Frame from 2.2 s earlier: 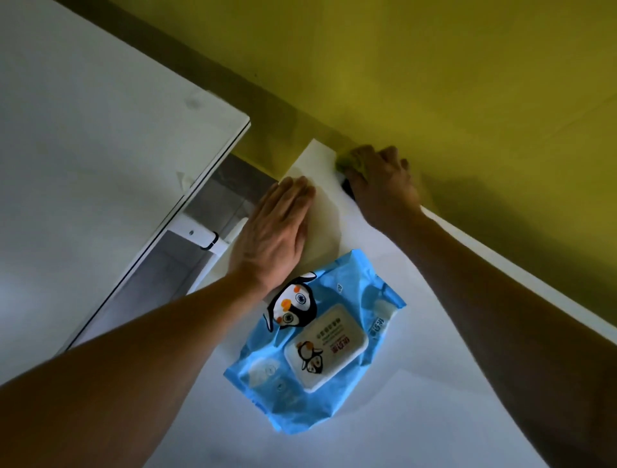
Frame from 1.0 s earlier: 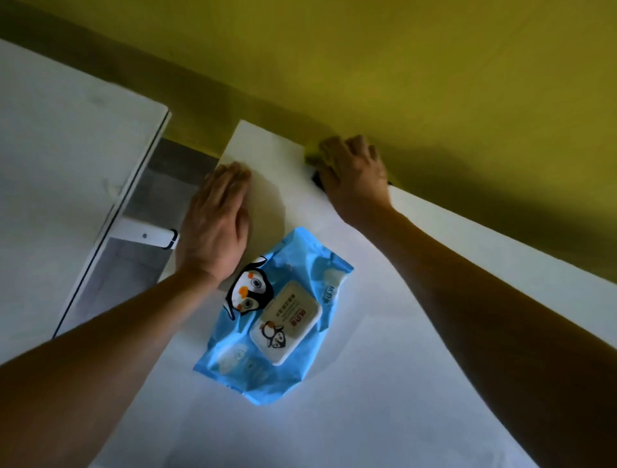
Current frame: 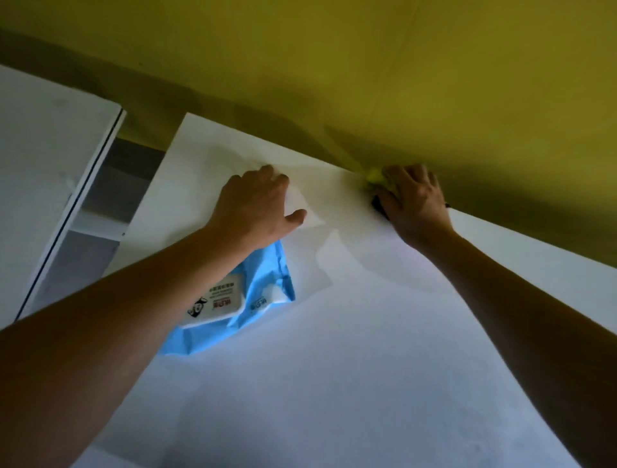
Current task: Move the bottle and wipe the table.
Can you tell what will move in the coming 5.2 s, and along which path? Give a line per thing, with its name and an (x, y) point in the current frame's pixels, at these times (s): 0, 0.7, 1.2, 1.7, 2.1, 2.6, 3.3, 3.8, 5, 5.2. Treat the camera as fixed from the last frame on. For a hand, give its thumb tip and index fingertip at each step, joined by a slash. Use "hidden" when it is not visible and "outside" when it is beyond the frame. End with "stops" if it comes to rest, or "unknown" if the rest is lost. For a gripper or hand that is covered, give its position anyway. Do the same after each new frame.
yellow cleaning cloth with black trim: (393, 188) (383, 183) (332, 167) (376, 191) (402, 216) (392, 219) (444, 235) (559, 272) (560, 275) outside
blue penguin wet wipes pack: (224, 297) (199, 313) (199, 313) (199, 313) (199, 313) (199, 313) (199, 313) (199, 313) hidden hidden
left hand: (306, 210)/(280, 182) (356, 270)/(329, 219) (354, 268)/(328, 218) (347, 276)/(321, 226) (390, 319)/(377, 273) (392, 324)/(372, 276) (390, 322)/(374, 274) (395, 322)/(379, 274) (542, 391)/(537, 341) (545, 390)/(541, 341)
right hand: (382, 191)/(386, 172) (374, 188)/(377, 167) (322, 169)/(328, 148) (368, 195)/(370, 172) (393, 223)/(394, 202) (381, 229)/(385, 199) (431, 242)/(434, 219) (544, 275)/(546, 253) (545, 281)/(545, 254) outside

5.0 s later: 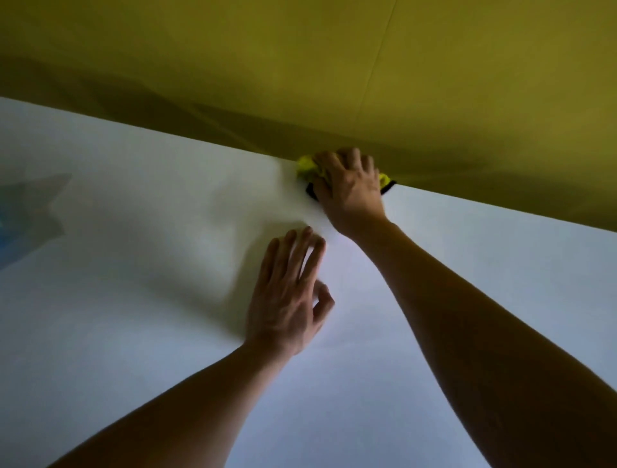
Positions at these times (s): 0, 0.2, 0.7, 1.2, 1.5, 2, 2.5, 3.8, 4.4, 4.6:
yellow cleaning cloth with black trim: (334, 174) (427, 195) (358, 179) (410, 188) (399, 186) (428, 192) (577, 227) (596, 230) (519, 214) outside
left hand: (316, 286)/(313, 239) (319, 284)/(316, 238) (322, 285)/(318, 237) (321, 280)/(318, 236) (319, 280)/(318, 237) (324, 277)/(319, 241) (484, 307)/(480, 266) (484, 306)/(483, 264) (483, 309)/(484, 265) (498, 307)/(484, 269)
right hand: (315, 179)/(321, 156) (409, 197)/(410, 176) (342, 184)/(349, 166) (386, 191)/(392, 175) (376, 192)/(383, 173) (407, 201)/(413, 179) (555, 229)/(555, 204) (576, 235)/(568, 209) (499, 221)/(502, 200) (609, 243)/(596, 219)

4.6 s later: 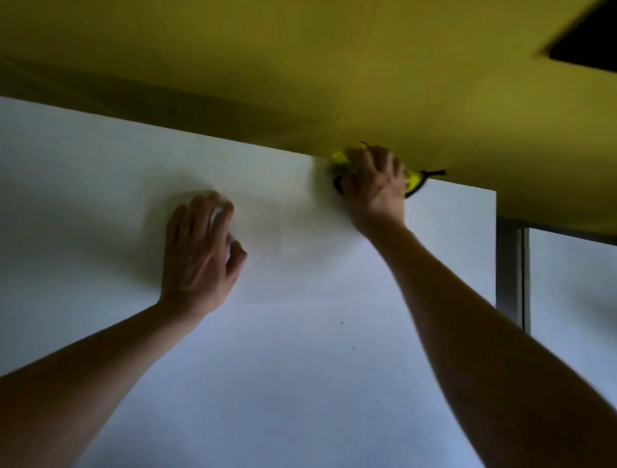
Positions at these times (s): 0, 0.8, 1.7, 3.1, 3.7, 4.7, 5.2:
yellow cleaning cloth with black trim: (370, 172) (472, 192) (466, 183) outside outside outside (610, 458)
left hand: (230, 243)/(226, 208) (403, 293)/(404, 256) (412, 297)/(421, 257) (447, 454)/(463, 411) outside outside outside
right hand: (345, 176)/(354, 156) (452, 189)/(455, 175) (465, 181)/(471, 179) outside/(577, 460) outside outside outside/(592, 442)

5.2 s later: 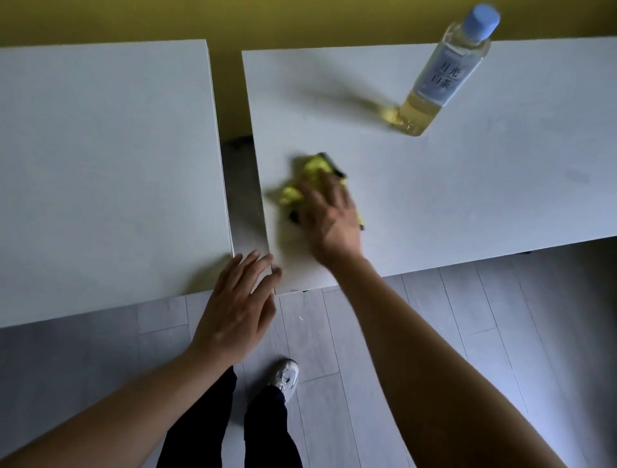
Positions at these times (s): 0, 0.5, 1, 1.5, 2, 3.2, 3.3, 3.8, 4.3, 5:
yellow cleaning cloth with black trim: (318, 187) (298, 159) (378, 137) (345, 104) (264, 80) (253, 59) (269, 57) (259, 78) (323, 91) (324, 158)
left hand: (266, 293)/(274, 275) (295, 250)/(298, 223) (296, 248)/(299, 222) (285, 204)/(286, 184) (283, 166)/(283, 145) (287, 165)/(287, 138) (287, 164)/(287, 135) (286, 163)/(286, 139) (283, 160)/(278, 135) (282, 160)/(278, 138)
right hand: (305, 210)/(304, 182) (283, 180)/(282, 153) (354, 147)/(368, 125) (327, 117)/(334, 92) (252, 98)/(249, 79) (239, 81)/(237, 59) (260, 76)/(257, 54) (249, 96)/(244, 75) (304, 106)/(309, 85) (302, 181)/(307, 157)

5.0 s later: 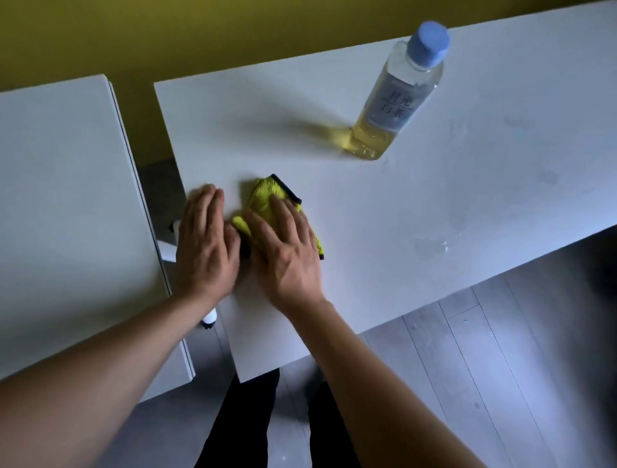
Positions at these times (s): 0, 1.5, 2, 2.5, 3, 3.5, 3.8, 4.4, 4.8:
yellow cleaning cloth with black trim: (274, 210) (344, 268) (391, 258) (451, 210) (425, 170) (337, 162) (419, 129) (414, 98) (299, 87)
left hand: (225, 221)/(216, 193) (276, 246)/(262, 218) (278, 244)/(262, 216) (276, 242)/(260, 216) (289, 245)/(279, 214) (286, 249)/(276, 217) (292, 215)/(287, 189) (309, 191)/(305, 163) (313, 188)/(307, 157)
right hand: (252, 241)/(254, 212) (330, 302)/(325, 266) (374, 283)/(380, 249) (424, 219)/(437, 193) (405, 186)/(412, 158) (325, 184)/(324, 157) (394, 140)/(409, 113) (398, 102)/(409, 87) (289, 110)/(283, 84)

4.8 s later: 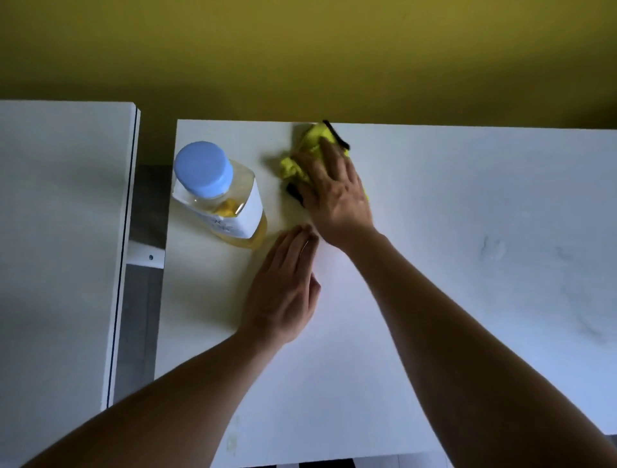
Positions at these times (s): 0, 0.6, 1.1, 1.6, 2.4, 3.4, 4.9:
yellow cleaning cloth with black trim: (320, 159) (280, 127) (379, 133) (466, 159) (451, 342) (544, 341) (575, 232)
left hand: (302, 271)/(307, 235) (314, 265)/(319, 228) (312, 263)/(318, 227) (311, 262)/(318, 227) (330, 285)/(351, 264) (383, 308)/(385, 271) (373, 233)/(368, 200)
right hand: (301, 181)/(305, 151) (260, 152)/(261, 123) (353, 144)/(366, 119) (442, 169)/(455, 146) (415, 361)/(431, 328) (513, 348)/(536, 322) (548, 228)/(564, 210)

